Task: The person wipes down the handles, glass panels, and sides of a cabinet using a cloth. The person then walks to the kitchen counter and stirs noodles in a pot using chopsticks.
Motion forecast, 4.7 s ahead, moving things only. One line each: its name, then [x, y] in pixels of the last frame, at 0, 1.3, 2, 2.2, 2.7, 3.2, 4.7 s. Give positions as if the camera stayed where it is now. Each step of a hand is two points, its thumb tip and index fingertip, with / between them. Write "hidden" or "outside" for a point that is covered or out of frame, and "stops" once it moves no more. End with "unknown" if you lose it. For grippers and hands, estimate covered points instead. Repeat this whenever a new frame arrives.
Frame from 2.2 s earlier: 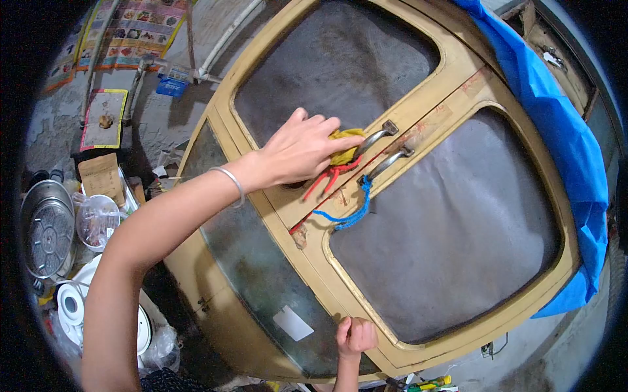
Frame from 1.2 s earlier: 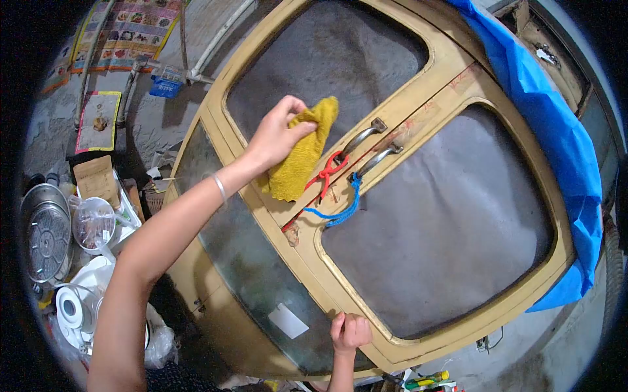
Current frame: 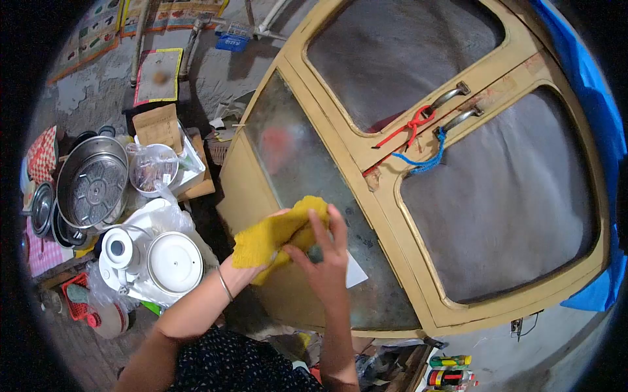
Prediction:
yellow cleaning cloth: [278, 236] [301, 229] [359, 162] [385, 146] [371, 144] [370, 143] [370, 138]
left hand: [288, 217]/[303, 211] [304, 195]/[311, 185] [406, 105]/[399, 87] [431, 95]/[422, 79] [425, 101]/[420, 93] [425, 103]/[422, 94] [431, 97]/[424, 92]
right hand: [297, 241]/[313, 217] [315, 236]/[319, 226] [421, 286]/[418, 288] [416, 283]/[414, 285] [411, 280]/[411, 283] [411, 282]/[411, 284] [404, 286]/[406, 290]

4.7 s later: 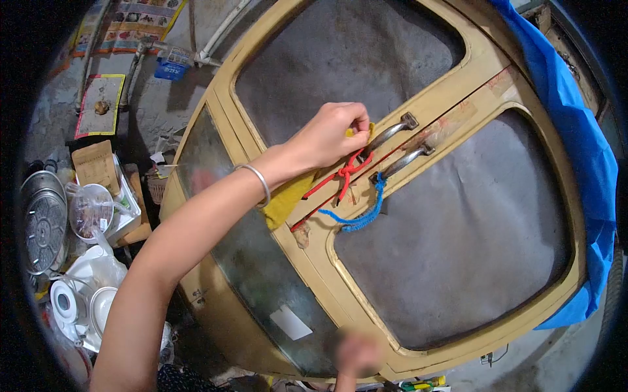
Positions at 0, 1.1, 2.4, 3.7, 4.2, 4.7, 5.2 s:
yellow cleaning cloth: [292, 191] [298, 183] [296, 178] [294, 179] [295, 188] [283, 190] [304, 174]
left hand: [368, 134]/[360, 129] [375, 129]/[368, 122] [373, 129]/[365, 124] [373, 130]/[366, 123] [374, 138]/[380, 133] [351, 158]/[366, 143] [372, 135]/[385, 130]

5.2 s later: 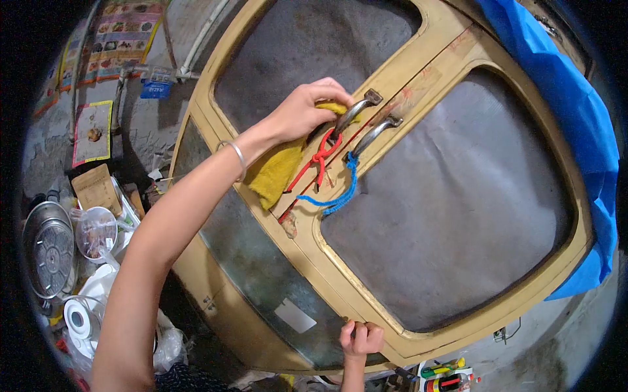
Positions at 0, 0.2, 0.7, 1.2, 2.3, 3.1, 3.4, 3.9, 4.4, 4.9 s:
yellow cleaning cloth: [279, 165] [265, 179] [266, 178] [281, 173] [261, 225] [270, 230] [272, 238] [275, 237] [273, 233] [267, 231]
left hand: [338, 117]/[350, 110] [323, 132]/[340, 124] [326, 133]/[343, 129] [358, 115]/[367, 102] [323, 163]/[335, 151] [332, 161]/[349, 141] [333, 168]/[350, 142] [332, 163]/[353, 140] [338, 157]/[359, 133] [337, 158]/[359, 130]
right hand: [353, 320]/[357, 327] [353, 320]/[357, 327] [353, 320]/[357, 327] [353, 321]/[357, 327] [352, 321]/[355, 328] [353, 324]/[358, 331] [351, 329]/[358, 333] [346, 339]/[358, 342] stops

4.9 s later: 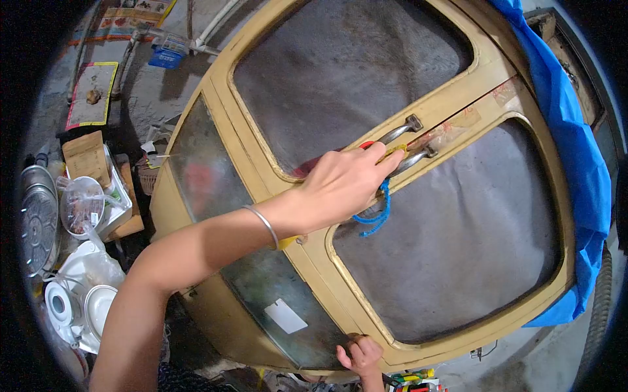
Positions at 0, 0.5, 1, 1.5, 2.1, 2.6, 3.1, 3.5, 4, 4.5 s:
yellow cleaning cloth: [289, 240] [286, 243] [287, 245] [281, 250] [296, 250] [279, 256] [277, 257] [283, 253] [290, 249] [289, 249]
left hand: [371, 177]/[398, 155] [367, 179]/[396, 155] [366, 183]/[394, 160] [363, 187]/[388, 162] [375, 180]/[388, 164] [344, 199]/[363, 179] [334, 202]/[361, 181] [350, 192]/[376, 173] [357, 187]/[376, 164] [355, 185]/[374, 162]

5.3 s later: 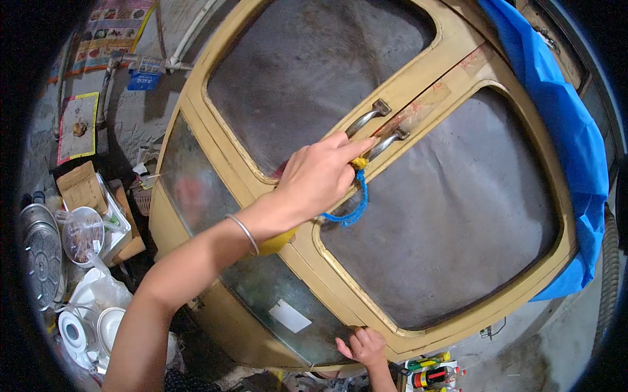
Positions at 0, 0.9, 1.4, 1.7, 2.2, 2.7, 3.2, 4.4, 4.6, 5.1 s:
yellow cleaning cloth: [279, 240] [322, 214] [320, 218] [335, 200] [324, 201] [300, 201] [282, 190] [259, 227] [259, 232] [266, 224]
left hand: [340, 167]/[365, 142] [363, 150]/[367, 135] [353, 164]/[359, 160] [364, 135]/[369, 128] [363, 145]/[366, 148] [320, 120]/[329, 114] [322, 140]/[335, 127] [344, 162]/[339, 134] [336, 170]/[332, 137] [346, 165]/[342, 125]

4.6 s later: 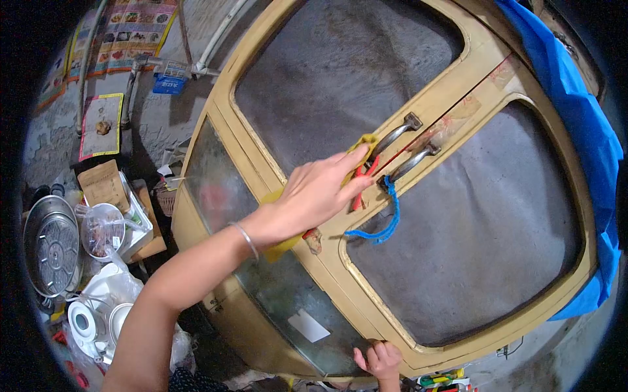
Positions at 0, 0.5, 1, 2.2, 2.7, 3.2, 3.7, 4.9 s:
yellow cleaning cloth: [285, 243] [292, 236] [302, 212] [323, 205] [354, 166] [355, 163] [327, 238] [317, 244]
left hand: [366, 183]/[362, 149] [377, 179]/[373, 138] [393, 174]/[390, 119] [396, 165]/[388, 116] [448, 120]/[442, 78] [427, 106]/[433, 87] [397, 159]/[415, 134] [374, 180]/[390, 148]

